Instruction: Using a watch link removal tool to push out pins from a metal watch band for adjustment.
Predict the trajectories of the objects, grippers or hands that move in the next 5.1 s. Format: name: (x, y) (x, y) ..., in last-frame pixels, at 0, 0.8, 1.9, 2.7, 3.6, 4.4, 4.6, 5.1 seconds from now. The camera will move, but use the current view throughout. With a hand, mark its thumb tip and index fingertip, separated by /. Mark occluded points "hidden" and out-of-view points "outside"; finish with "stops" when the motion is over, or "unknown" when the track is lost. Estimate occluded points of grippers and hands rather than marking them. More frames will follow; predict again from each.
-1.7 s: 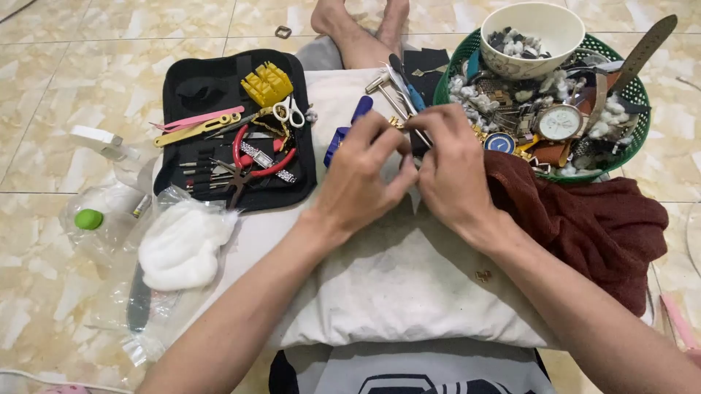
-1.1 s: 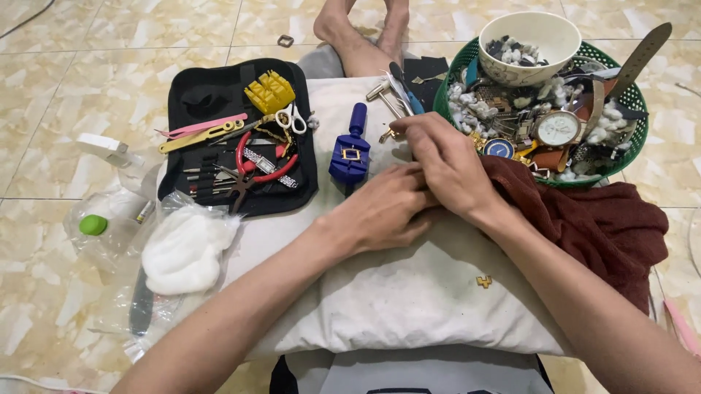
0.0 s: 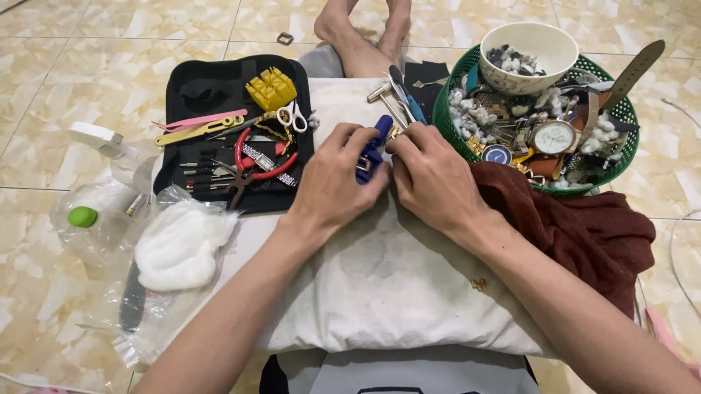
blue link removal tool: (370, 154) (369, 167) (363, 180) stops
small metal hammer: (391, 108) (391, 108) hidden hidden hidden hidden hidden (408, 135)
blue-handled brush tool: (411, 102) (411, 102) (416, 111) (397, 94) (403, 118) (392, 118) (391, 118) (393, 141)
shiny curved tweezers: (401, 102) (401, 102) (412, 107) (426, 100) stops
left hand: (381, 169)/(378, 134) (346, 152)/(341, 146) (395, 122)/(406, 116) (388, 125)/(410, 120) (393, 119)/(401, 123) (402, 125)/(392, 117) (398, 123)/(391, 117) (393, 127)/(396, 115)
right hand: (398, 157)/(390, 151) (356, 200)/(371, 172) (375, 166)/(386, 151) (373, 170)/(393, 151) (362, 188)/(376, 168) (365, 186)/(373, 168) (367, 187)/(372, 169) (421, 169)/(418, 141)

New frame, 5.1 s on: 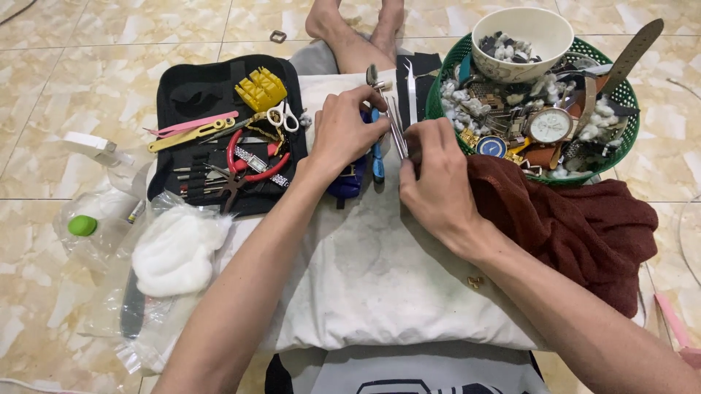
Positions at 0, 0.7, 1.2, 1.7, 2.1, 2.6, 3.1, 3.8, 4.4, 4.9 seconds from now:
small metal hammer: (394, 129) (382, 115) stops
blue-handled brush tool: (377, 137) (373, 138) (382, 114) (395, 107) (398, 114) stops
dark steel tweezers: (396, 126) (406, 113) (411, 119) stops
maroon cloth: (570, 223) (570, 223) (570, 223) (570, 223) (570, 223) (561, 224) (593, 250) stops
left hand: (384, 121)/(386, 109) (378, 112)/(387, 105) (368, 116)/(387, 91) (363, 125)/(372, 121) (376, 120)/(376, 117) (452, 184)/(453, 165) (500, 246)/(521, 222) (482, 222)/(491, 209) (444, 193)/(452, 186) (361, 124)/(358, 120)
right hand: (412, 163)/(407, 135) (425, 136)/(411, 136) (399, 152)/(394, 147) (390, 159)/(400, 137) (364, 181)/(361, 162) (354, 198)/(344, 166) (354, 188)/(347, 154) (349, 188)/(345, 154) (347, 196)/(344, 154) (369, 180)/(361, 160)

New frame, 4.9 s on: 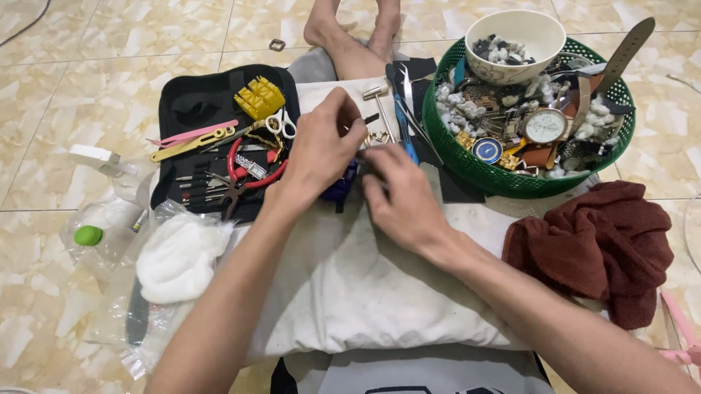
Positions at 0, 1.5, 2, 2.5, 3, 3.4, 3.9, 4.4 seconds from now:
blue link removal tool: (342, 184) (341, 167) (341, 172) (339, 178) (345, 175) (348, 168) (354, 159) (351, 152)
gold square clasp: hidden (345, 172) (348, 176) (344, 179) (352, 180) (356, 171) (360, 162) (361, 156)
left hand: (359, 125)/(356, 121) (358, 133)/(359, 114) (351, 122)/(362, 113) (358, 117)/(362, 107) (326, 102)/(335, 94) (321, 94)/(324, 92) (307, 101)/(316, 90) (323, 92)/(328, 91)
right hand: (368, 179)/(359, 160) (389, 158)/(373, 150) (390, 155)/(372, 145) (386, 166)/(366, 158) (381, 161)/(373, 146) (387, 150)/(373, 144) (390, 142)/(372, 136) (392, 137)/(377, 130)

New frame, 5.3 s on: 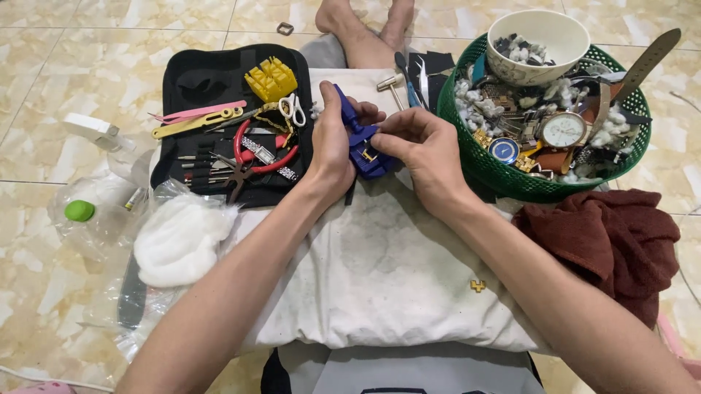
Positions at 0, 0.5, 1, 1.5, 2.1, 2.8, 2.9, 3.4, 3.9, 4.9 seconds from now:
left hand: (317, 84)/(355, 109) (323, 80)/(355, 104) (327, 82)/(364, 105) (326, 83)/(364, 106) (330, 83)/(361, 111) stops
right hand: (373, 143)/(381, 129) (379, 143)/(368, 133) (371, 138)/(386, 125) (366, 146)/(387, 138) (358, 155)/(376, 145) (355, 156)/(379, 146) (367, 147)/(389, 138) (363, 150)/(389, 142) (360, 157)/(381, 148) (369, 150)/(385, 141)

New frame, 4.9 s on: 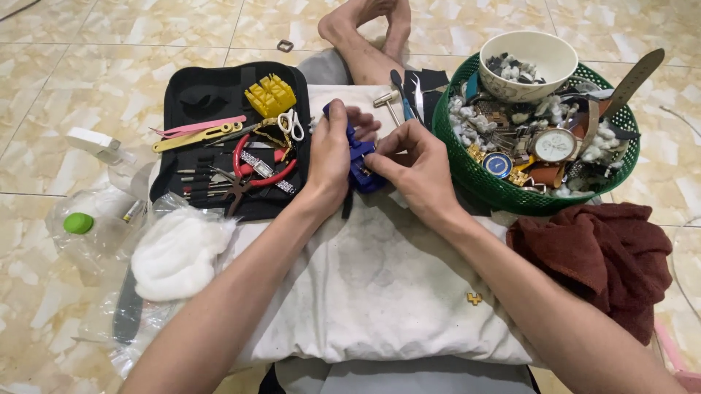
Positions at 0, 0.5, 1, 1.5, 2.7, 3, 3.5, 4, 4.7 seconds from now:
left hand: (332, 98)/(354, 112) (351, 119)/(360, 120) (344, 179)/(368, 141) (378, 184)/(364, 149) (379, 184)/(365, 151) (377, 187)/(365, 152) stops
right hand: (367, 162)/(384, 154) (370, 158)/(378, 149) (380, 150)/(380, 142) (378, 154)/(368, 150) (372, 161)/(363, 157) (377, 164)/(367, 162) (375, 163)/(368, 159) (371, 165)/(365, 165) (370, 169)/(365, 165)

